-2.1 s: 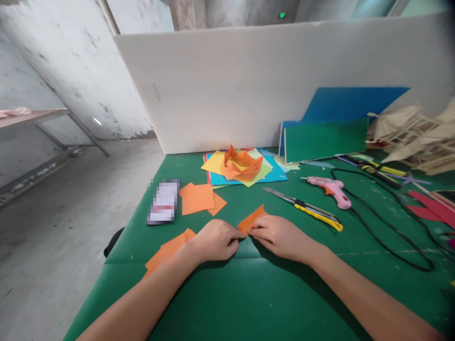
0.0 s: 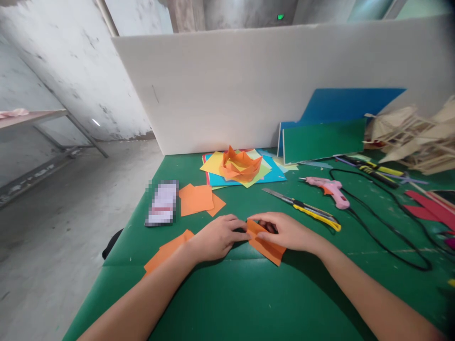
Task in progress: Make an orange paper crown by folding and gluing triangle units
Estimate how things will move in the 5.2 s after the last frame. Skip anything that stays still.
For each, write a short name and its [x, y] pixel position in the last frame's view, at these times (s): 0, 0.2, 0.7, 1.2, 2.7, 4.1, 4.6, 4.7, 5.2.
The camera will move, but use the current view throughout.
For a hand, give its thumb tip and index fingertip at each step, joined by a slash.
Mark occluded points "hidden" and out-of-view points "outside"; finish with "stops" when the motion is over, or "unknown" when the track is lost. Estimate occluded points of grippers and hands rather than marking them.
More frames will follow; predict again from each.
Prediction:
right hand: [260, 233]/[249, 221] [258, 226]/[253, 225] [257, 228]/[251, 231] [259, 230]/[251, 233] [264, 227]/[249, 230] [260, 232]/[260, 229] [256, 228]/[255, 228] [256, 228]/[257, 229] [261, 227]/[263, 232]

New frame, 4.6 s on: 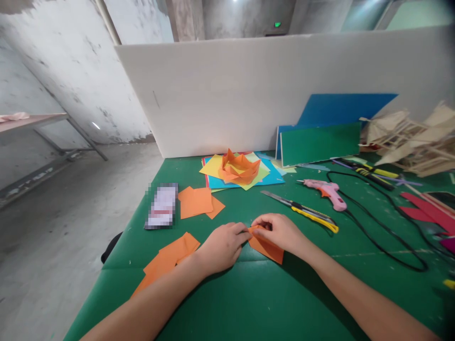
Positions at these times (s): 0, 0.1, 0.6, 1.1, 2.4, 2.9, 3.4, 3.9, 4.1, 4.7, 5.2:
right hand: [255, 230]/[254, 231] [255, 230]/[256, 231] [260, 229]/[261, 234] [258, 231]/[260, 239] [258, 232]/[263, 240] [258, 232]/[261, 240] [259, 232]/[259, 240] [260, 232]/[259, 240] [265, 232]/[257, 239] [275, 233]/[265, 238] [269, 232]/[257, 237]

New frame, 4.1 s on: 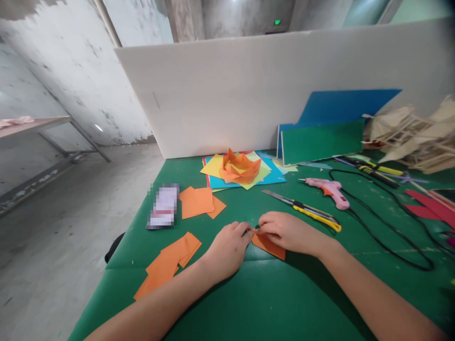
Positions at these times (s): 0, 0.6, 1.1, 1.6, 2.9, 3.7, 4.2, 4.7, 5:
orange paper square with folds: [269, 244] [269, 243] [269, 243] [269, 244] [270, 240] [267, 236] [258, 225] stops
left hand: [243, 244]/[256, 235] [244, 243]/[255, 236] [245, 245]/[253, 234] [244, 247]/[252, 234] [247, 244]/[254, 237] [247, 243]/[251, 238] [244, 238]/[251, 240] [244, 239]/[256, 240] [253, 236]/[256, 240]
right hand: [266, 231]/[259, 238] [276, 232]/[267, 237] [270, 231]/[258, 236] [267, 229]/[252, 233] [274, 229]/[272, 236] [270, 239]/[262, 229] [264, 234]/[257, 241] stops

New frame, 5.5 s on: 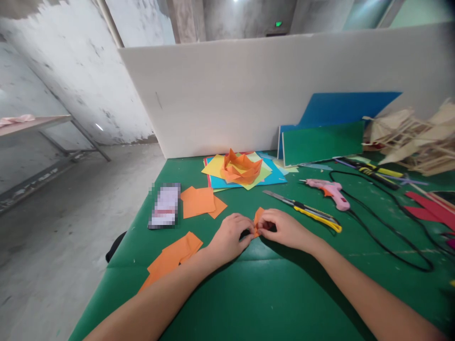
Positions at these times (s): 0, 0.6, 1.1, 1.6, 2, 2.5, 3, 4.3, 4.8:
left hand: [253, 236]/[256, 236] [246, 235]/[258, 239] [244, 240]/[254, 246] [242, 241]/[251, 249] [239, 239]/[253, 244] [248, 240]/[260, 243] [244, 237]/[257, 242] [251, 249]/[267, 246] [263, 253]/[268, 246]
right hand: [260, 230]/[264, 233] [261, 230]/[264, 233] [261, 230]/[264, 232] [261, 230]/[264, 233] [261, 230]/[263, 233] [261, 230]/[262, 233] [257, 230]/[260, 228] [272, 215]/[266, 211] [262, 216]/[261, 217]

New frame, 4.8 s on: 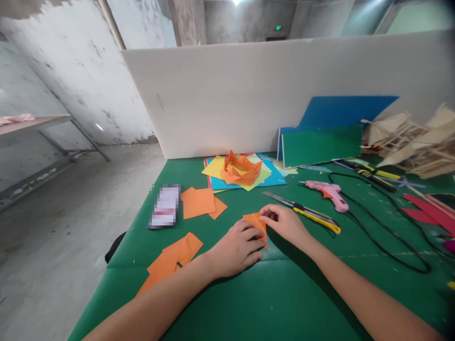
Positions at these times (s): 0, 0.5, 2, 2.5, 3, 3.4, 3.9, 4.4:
left hand: [263, 254]/[268, 248] [264, 256]/[270, 244] [259, 247]/[256, 232] [260, 247]/[260, 221] [260, 247]/[259, 221] [260, 247]/[259, 221] stops
right hand: [262, 218]/[261, 218] [262, 219]/[258, 224] [262, 220]/[256, 224] [262, 221]/[256, 223] [262, 221]/[257, 223] [262, 221]/[256, 223] [265, 220]/[256, 222] [273, 217]/[258, 223]

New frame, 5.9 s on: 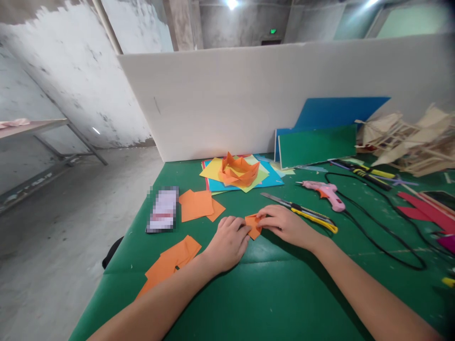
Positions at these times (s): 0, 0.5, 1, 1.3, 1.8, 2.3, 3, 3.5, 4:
left hand: [250, 237]/[254, 232] [244, 233]/[252, 231] [245, 234]/[254, 232] [243, 233]/[252, 233] stops
right hand: [264, 225]/[258, 230] [264, 227]/[259, 230] [259, 232]/[258, 235] [257, 232]/[257, 234] [256, 227]/[259, 231] stops

